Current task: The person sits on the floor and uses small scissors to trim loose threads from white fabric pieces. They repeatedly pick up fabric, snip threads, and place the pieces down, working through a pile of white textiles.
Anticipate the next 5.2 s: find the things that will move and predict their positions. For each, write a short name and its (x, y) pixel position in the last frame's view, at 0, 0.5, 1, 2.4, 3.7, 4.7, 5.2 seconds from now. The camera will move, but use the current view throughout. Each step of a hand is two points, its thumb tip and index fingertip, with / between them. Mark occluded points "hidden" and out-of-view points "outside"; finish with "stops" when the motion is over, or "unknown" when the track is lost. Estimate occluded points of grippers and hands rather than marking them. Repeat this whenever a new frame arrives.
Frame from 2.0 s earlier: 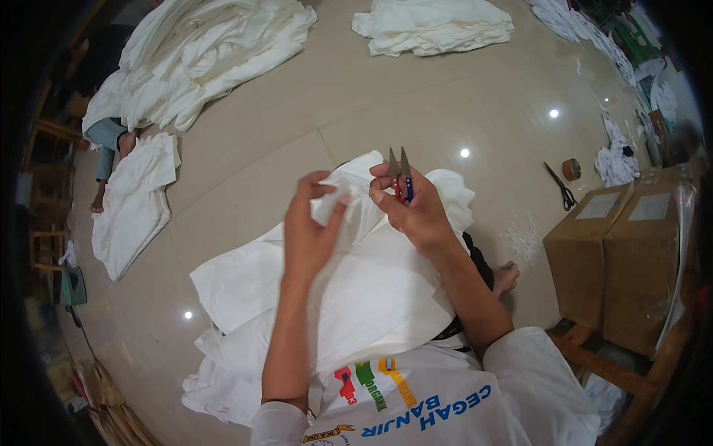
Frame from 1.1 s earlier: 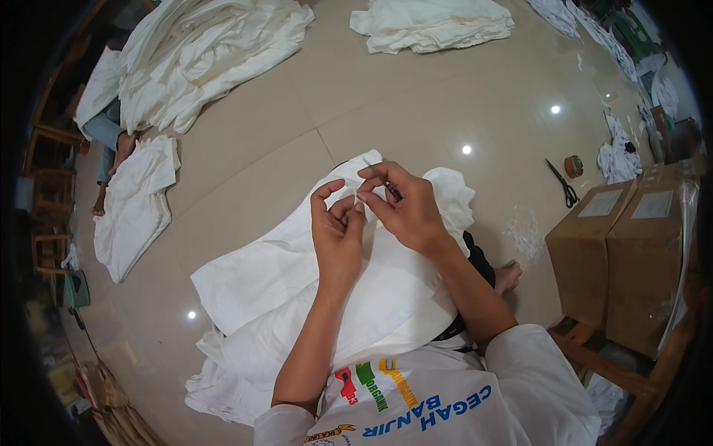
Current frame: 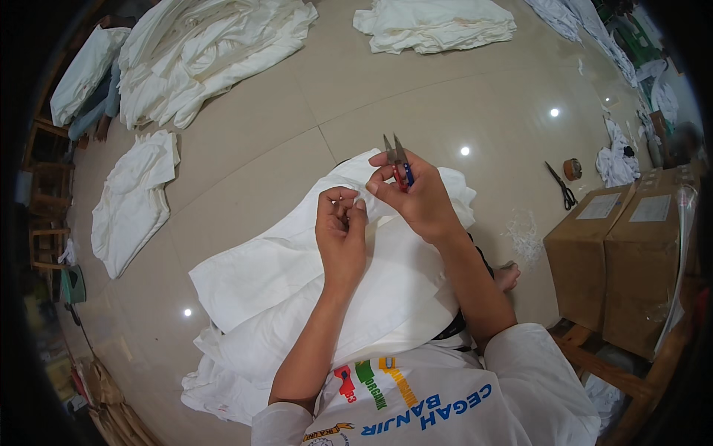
red and blue thread snips: (399, 163) (401, 165) (377, 223) (376, 218) (403, 182) (401, 189) (414, 218)
left hand: (362, 204)/(355, 194) (360, 200)/(361, 200) (348, 179)/(351, 186) (355, 182)/(362, 194) (358, 182)/(363, 186) (369, 190)/(378, 196) (365, 188)/(376, 186)
right hand: (372, 185)/(376, 166) (372, 175)/(375, 165) (384, 200)/(358, 224) (382, 198)/(367, 219) (391, 191)/(384, 191) (390, 200)/(389, 198) (423, 190)/(388, 207)

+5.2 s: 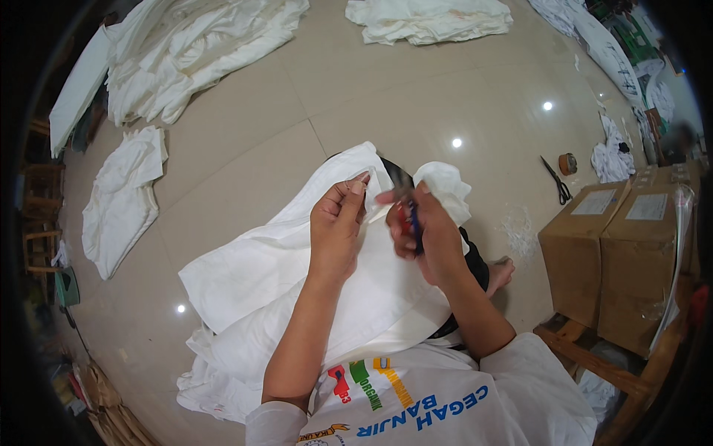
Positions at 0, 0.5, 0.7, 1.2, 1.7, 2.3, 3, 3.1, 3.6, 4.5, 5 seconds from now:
red and blue thread snips: (409, 214) (384, 226) (384, 224) (383, 224) (384, 223) (394, 201) (549, 185) (547, 212) (398, 188) (404, 182) (405, 183)
left hand: (357, 183)/(368, 181) (361, 185)/(372, 183) (358, 186)/(369, 183) (360, 188)/(372, 183) (360, 190)/(370, 191) (378, 209)/(387, 212) (376, 205)/(373, 183) (380, 205)/(373, 175) (361, 183)/(357, 176) (373, 198)/(366, 186) (362, 191)/(363, 191)
right hand: (417, 185)/(381, 203) (391, 205)/(372, 230) (391, 202)/(369, 229) (387, 201)/(374, 224) (388, 201)/(374, 224) (389, 217)/(369, 206) (533, 190)/(533, 191) (535, 202)/(534, 198) (374, 200)/(392, 191) (384, 197)/(376, 194) (380, 194)/(379, 198)

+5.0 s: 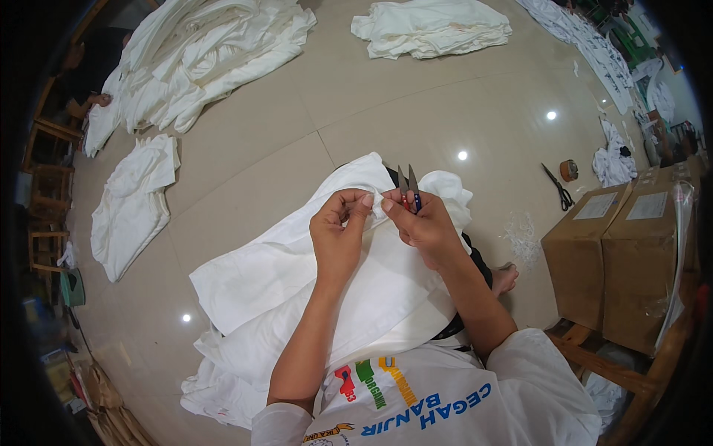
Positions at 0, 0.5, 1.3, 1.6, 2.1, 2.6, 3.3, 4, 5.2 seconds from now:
red and blue thread snips: (409, 190) (428, 188) (392, 220) (392, 220) (390, 222) (402, 216) (514, 183) (473, 138) (208, 199)
white fabric garment: (343, 268) (341, 267) (342, 266) (343, 266) (341, 265) (342, 264) (342, 264) (319, 275) (311, 282)
left hand: (368, 198)/(369, 198) (364, 191)/(373, 196) (371, 195)/(376, 201) (368, 194)/(376, 199) (369, 195)/(377, 200) (370, 196)/(376, 202) (362, 204)/(369, 195) (334, 242)/(331, 221) (207, 297)/(205, 294)
right hand: (385, 200)/(384, 205) (410, 192)/(395, 199) (398, 203)/(380, 229) (397, 205)/(383, 229) (395, 212)/(383, 235) (400, 210)/(390, 222) (491, 177)/(488, 183) (446, 147)/(448, 132) (184, 247)/(193, 242)

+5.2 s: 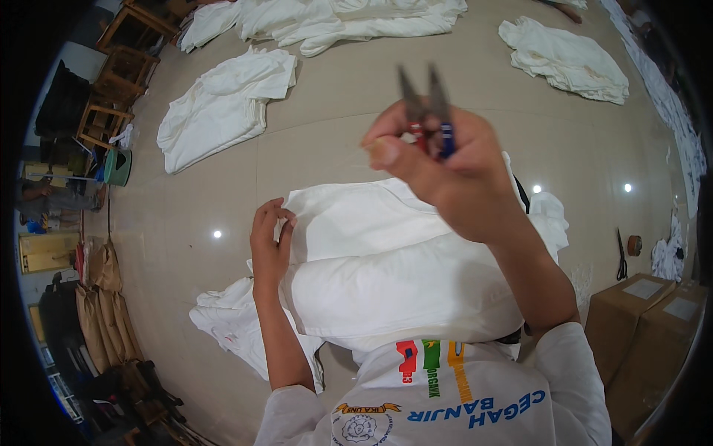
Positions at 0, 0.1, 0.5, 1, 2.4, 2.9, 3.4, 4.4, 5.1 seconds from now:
red and blue thread snips: (429, 117) (477, 116) (504, 124) (393, 127) (529, 157) (548, 180) (552, 166) (589, 265) (498, 199)
white fabric garment: (407, 245) (407, 245) (406, 246) (410, 246) (424, 236) (409, 243) (409, 239) (441, 257) (420, 246)
left hand: (289, 220)/(289, 216) (289, 234)/(290, 229) (316, 281)/(316, 274) (331, 270)/(326, 259) (283, 255)/(283, 243) (271, 251)/(266, 238) (271, 244)/(270, 237) (269, 321)/(265, 291) (289, 222)/(271, 207)
right hand: (373, 149)/(376, 151) (409, 146)/(407, 147) (470, 135)/(452, 146) (386, 149)/(389, 137) (525, 173)/(527, 167) (539, 211)/(542, 195) (541, 175)/(537, 172) (576, 259)/(575, 254) (488, 203)/(492, 201)

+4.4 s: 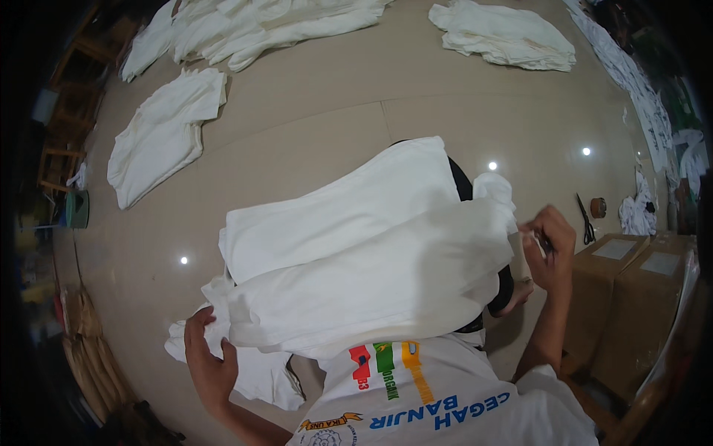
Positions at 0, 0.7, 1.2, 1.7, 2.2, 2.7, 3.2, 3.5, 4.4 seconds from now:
red and blue thread snips: (543, 241) (431, 188) (263, 213) (267, 247) (249, 244) (245, 238) (221, 235) (228, 245) (236, 224)
white fabric garment: (373, 259) (356, 248) (348, 254) (347, 265) (342, 266) stops
left hand: (226, 343)/(217, 315) (230, 244)/(212, 231) (234, 264)/(227, 263) (238, 278)/(219, 272) (228, 279)/(221, 278) (227, 283)/(229, 279) (236, 279)/(242, 271) (231, 278)/(241, 266) (242, 282)/(230, 265)
right hand: (528, 237)/(525, 232) (420, 194)/(425, 191) (269, 227)/(263, 216) (267, 265)/(267, 253) (250, 259)/(249, 257) (248, 249)/(246, 248) (230, 240)/(227, 238) (238, 260)/(235, 247) (230, 256)/(230, 251)

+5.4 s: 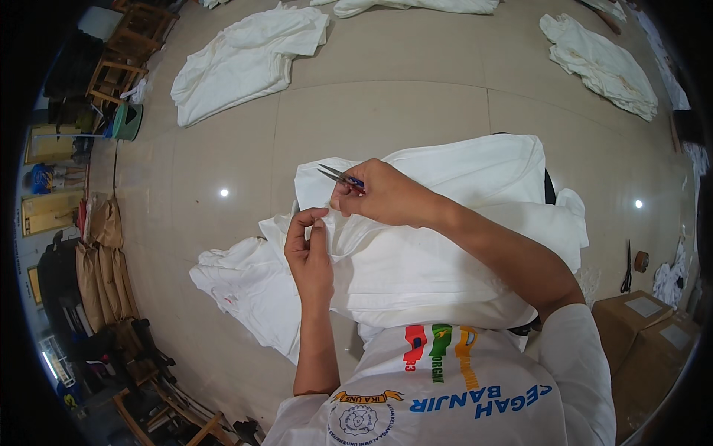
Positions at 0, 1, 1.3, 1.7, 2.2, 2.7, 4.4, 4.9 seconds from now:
red and blue thread snips: (344, 180) (339, 160) (360, 186) (363, 227) (372, 203) (366, 204) (336, 188) (338, 187)
left hand: (320, 222)/(322, 211) (313, 214)/(321, 210) (312, 217)/(317, 216) (313, 217)/(315, 216) (332, 226)/(325, 215) (320, 218)/(322, 218) (324, 218)/(319, 216) (307, 215)/(316, 218)
right hand: (339, 204)/(344, 209) (335, 179)/(341, 179) (345, 198)/(358, 209) (355, 203)/(355, 243) (369, 180)/(361, 219) (364, 184)/(358, 222) (330, 206)/(340, 207) (332, 205)/(341, 206)

